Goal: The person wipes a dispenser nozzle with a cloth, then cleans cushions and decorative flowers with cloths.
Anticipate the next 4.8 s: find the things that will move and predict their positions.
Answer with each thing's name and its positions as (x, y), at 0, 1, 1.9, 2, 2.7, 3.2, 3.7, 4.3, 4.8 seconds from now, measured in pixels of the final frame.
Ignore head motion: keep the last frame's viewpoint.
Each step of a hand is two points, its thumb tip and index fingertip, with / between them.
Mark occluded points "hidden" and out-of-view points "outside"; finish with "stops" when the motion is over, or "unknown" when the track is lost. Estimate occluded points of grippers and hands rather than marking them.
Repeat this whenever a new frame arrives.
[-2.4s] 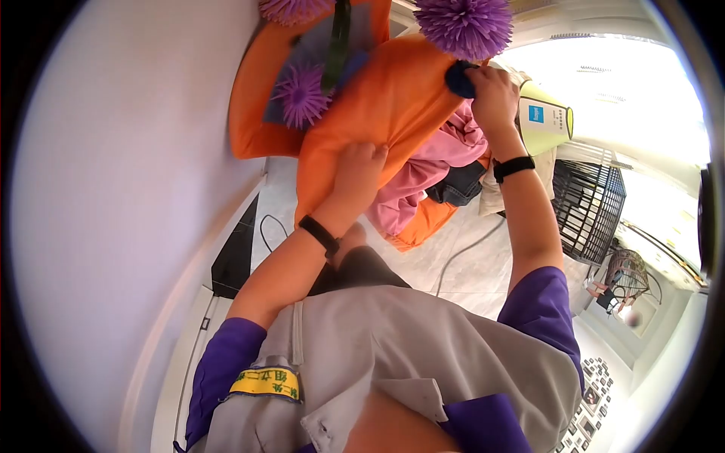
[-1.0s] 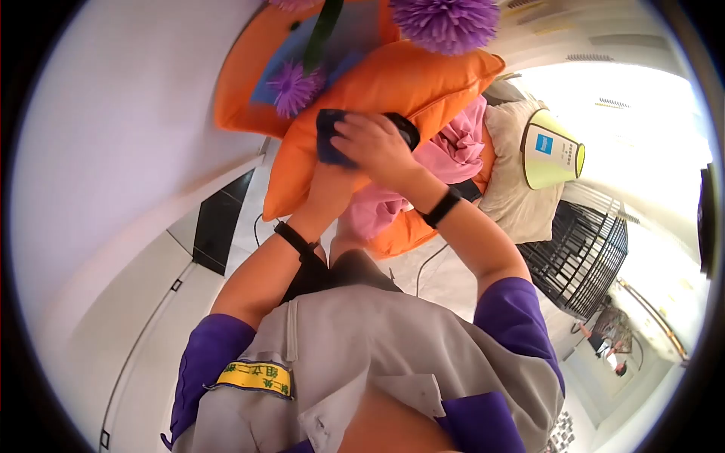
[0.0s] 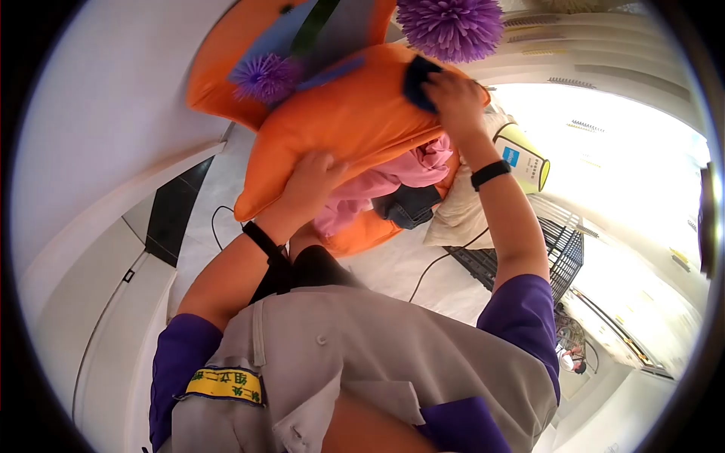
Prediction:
blue and grey cleaning cloth: (420, 84) (513, 117) (288, 140) (292, 135) (266, 147) (365, 113) (245, 154) (395, 92) (276, 122)
orange cushion with blue patch: (351, 122) (359, 116) (324, 116) (327, 113) (316, 113) (319, 117) (300, 110) (295, 113) (323, 99)
left hand: (337, 186)/(344, 168) (325, 173)/(339, 156) (265, 201)/(239, 170) (249, 192)/(240, 173) (236, 178)/(240, 183) (250, 187)/(252, 186) (267, 191)/(266, 168) (259, 158)/(256, 150) (237, 158)/(242, 159)
right hand: (438, 97)/(428, 85) (513, 128)/(525, 108) (310, 164)/(302, 139) (314, 161)/(303, 132) (284, 161)/(278, 159) (378, 121)/(370, 117) (275, 156)/(248, 140) (408, 101)/(402, 72) (299, 122)/(287, 106)

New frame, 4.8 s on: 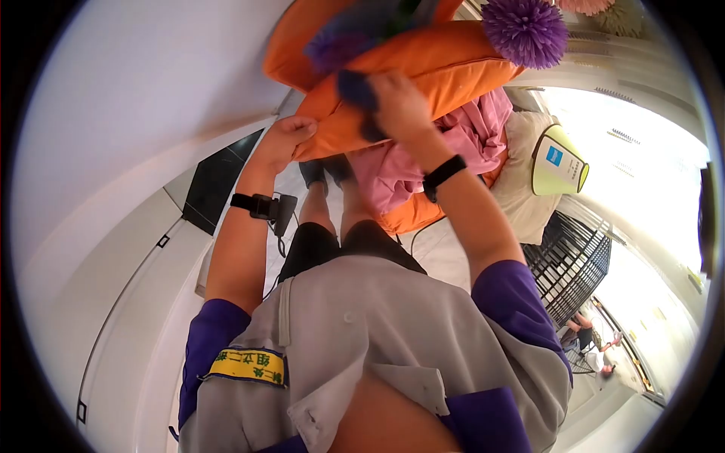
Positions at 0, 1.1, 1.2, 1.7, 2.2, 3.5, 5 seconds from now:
blue and grey cleaning cloth: (359, 96) (469, 67) (490, 81) (471, 93) (464, 77) (273, 158) (263, 151)
orange cushion with blue patch: (408, 82) (397, 84) (402, 83) (412, 84) (419, 88) (373, 112) (379, 73)
left hand: (315, 126)/(319, 128) (326, 122)/(329, 127) (328, 124)/(330, 129) (333, 124)/(333, 125) (341, 131)/(336, 125) (285, 197)/(270, 153) (281, 84)/(277, 91)
right hand: (382, 99)/(371, 82) (482, 77)/(489, 60) (503, 77)/(512, 61) (463, 99)/(479, 89) (476, 87)/(483, 65) (292, 196)/(285, 147) (268, 175)/(269, 155)

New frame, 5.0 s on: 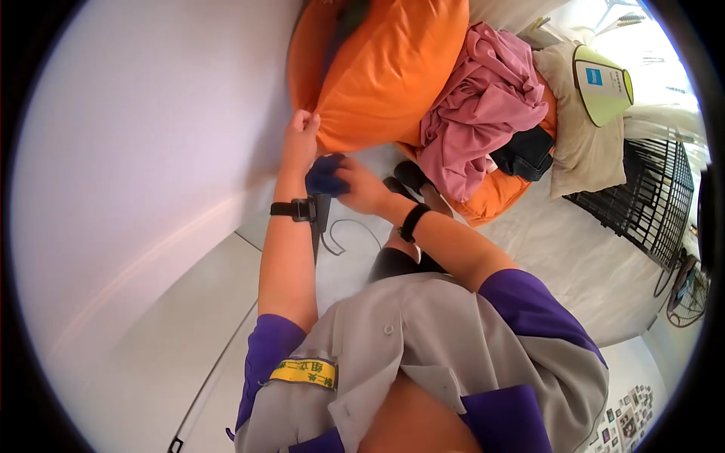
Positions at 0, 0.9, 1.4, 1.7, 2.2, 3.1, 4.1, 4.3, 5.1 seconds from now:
blue and grey cleaning cloth: (326, 176) (355, 114) (392, 74) (378, 50) (398, 51) (428, 31) (492, 13) (469, 31) (407, 88)
orange cushion with blue patch: (391, 68) (381, 58) (384, 50) (392, 62) (408, 37) (415, 50) (434, 45) (428, 49) (419, 47)
left hand: (316, 113)/(316, 120) (300, 99)/(302, 103) (311, 86)/(303, 82) (331, 75)/(322, 73) (358, 48)/(347, 35) (362, 71)/(357, 69) (369, 86)/(369, 84) (367, 75)/(364, 73) (358, 74)/(359, 73)
right hand: (339, 195)/(333, 177) (365, 129)/(362, 129) (408, 94)/(400, 79) (398, 59)/(390, 56) (421, 68)/(399, 51) (441, 46)/(430, 39) (494, 22)/(496, 10) (472, 47)/(469, 34) (406, 105)/(407, 87)

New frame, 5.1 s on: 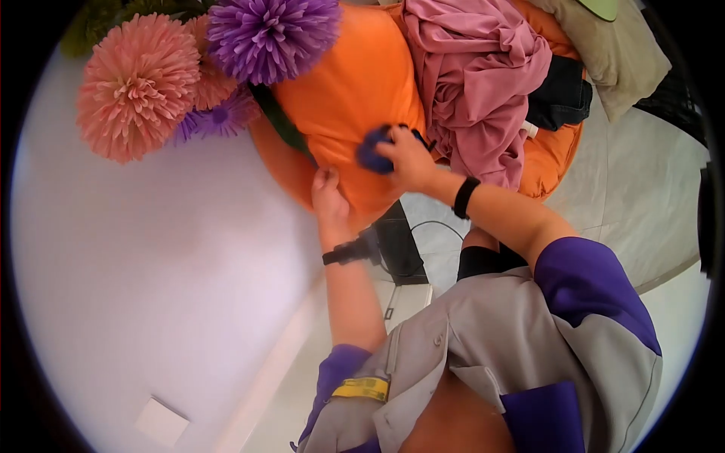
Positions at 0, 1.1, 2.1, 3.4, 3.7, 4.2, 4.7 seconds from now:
blue and grey cleaning cloth: (378, 151) (412, 26) (376, 6) (363, 40) (408, 67) (429, 18) (372, 56)
orange cushion with blue patch: (357, 108) (374, 96) (381, 97) (392, 116) (377, 116) (400, 115) (410, 76)
left hand: (333, 165)/(334, 162) (339, 95)/(324, 81) (376, 136)/(370, 112) (394, 139)/(384, 126) (379, 133)/(361, 107) (369, 55)/(348, 61) (344, 77)/(364, 62)
right hand: (388, 167)/(377, 152) (417, 50)/(412, 25) (383, 14)/(372, 7) (365, 54)/(374, 61) (425, 70)/(391, 53) (444, 18)/(424, 7) (387, 85)/(373, 56)

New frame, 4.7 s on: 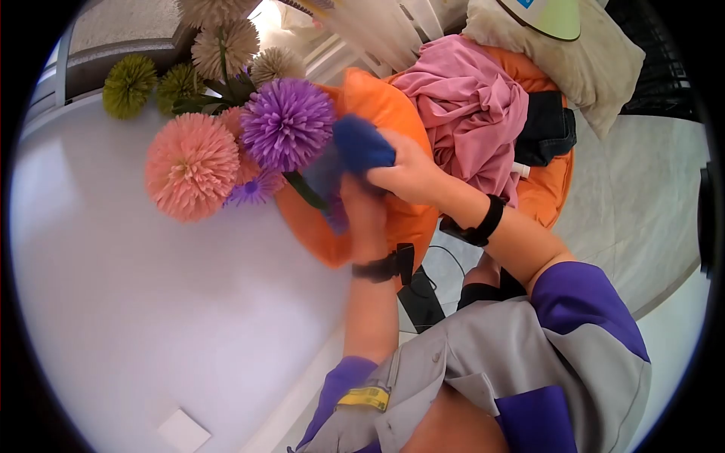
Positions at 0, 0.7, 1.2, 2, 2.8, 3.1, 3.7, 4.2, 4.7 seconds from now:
blue and grey cleaning cloth: (361, 147) (398, 111) (371, 155) (365, 238) (388, 367) (380, 379) (364, 358) (347, 331) (368, 279)
orange cushion with blue patch: (397, 153) (390, 181) (401, 201) (377, 188) (364, 252) (364, 252) (364, 252) (364, 252) (363, 225)
left hand: (346, 161)/(361, 145) (367, 178)/(380, 169) (374, 181)/(385, 174) (385, 251)/(370, 229) (367, 370)/(373, 361) (365, 381)/(370, 372) (371, 364)/(361, 363) (354, 341)/(346, 324) (415, 277)/(400, 262)
right hand: (373, 169)/(363, 147) (395, 142)/(388, 116) (395, 177)/(377, 149) (379, 252)/(358, 235) (370, 304)/(373, 289) (404, 332)/(386, 320) (357, 352)/(358, 347) (359, 334)/(334, 315) (376, 269)/(367, 272)

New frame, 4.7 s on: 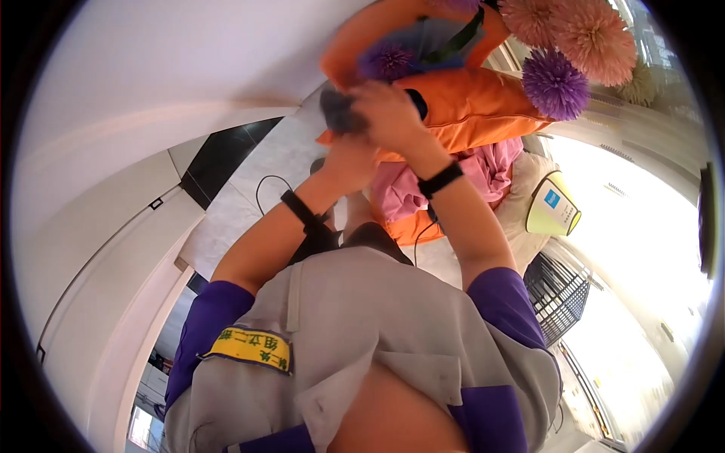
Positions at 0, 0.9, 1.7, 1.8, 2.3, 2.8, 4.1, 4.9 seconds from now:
blue and grey cleaning cloth: (346, 111) hidden (374, 122) (390, 130) (503, 109) (411, 80) (401, 22) (401, 33)
orange cushion with blue patch: (453, 111) (457, 134) (453, 137) (454, 138) (449, 138) (463, 117) (442, 116) (442, 116)
left hand: (374, 166)/(378, 142) (381, 193)/(395, 183) (380, 203)/(403, 200) (381, 203)/(401, 201) (379, 195)/(393, 190) (367, 141)/(369, 117) (325, 95)/(320, 65) (305, 60)/(323, 64)
right hand: (370, 119)/(359, 107) (380, 158)/(376, 141) (389, 132)/(386, 130) (410, 142)/(406, 140) (498, 119)/(501, 115) (419, 91)/(420, 68) (402, 19)/(422, 1) (417, 24)/(427, 22)

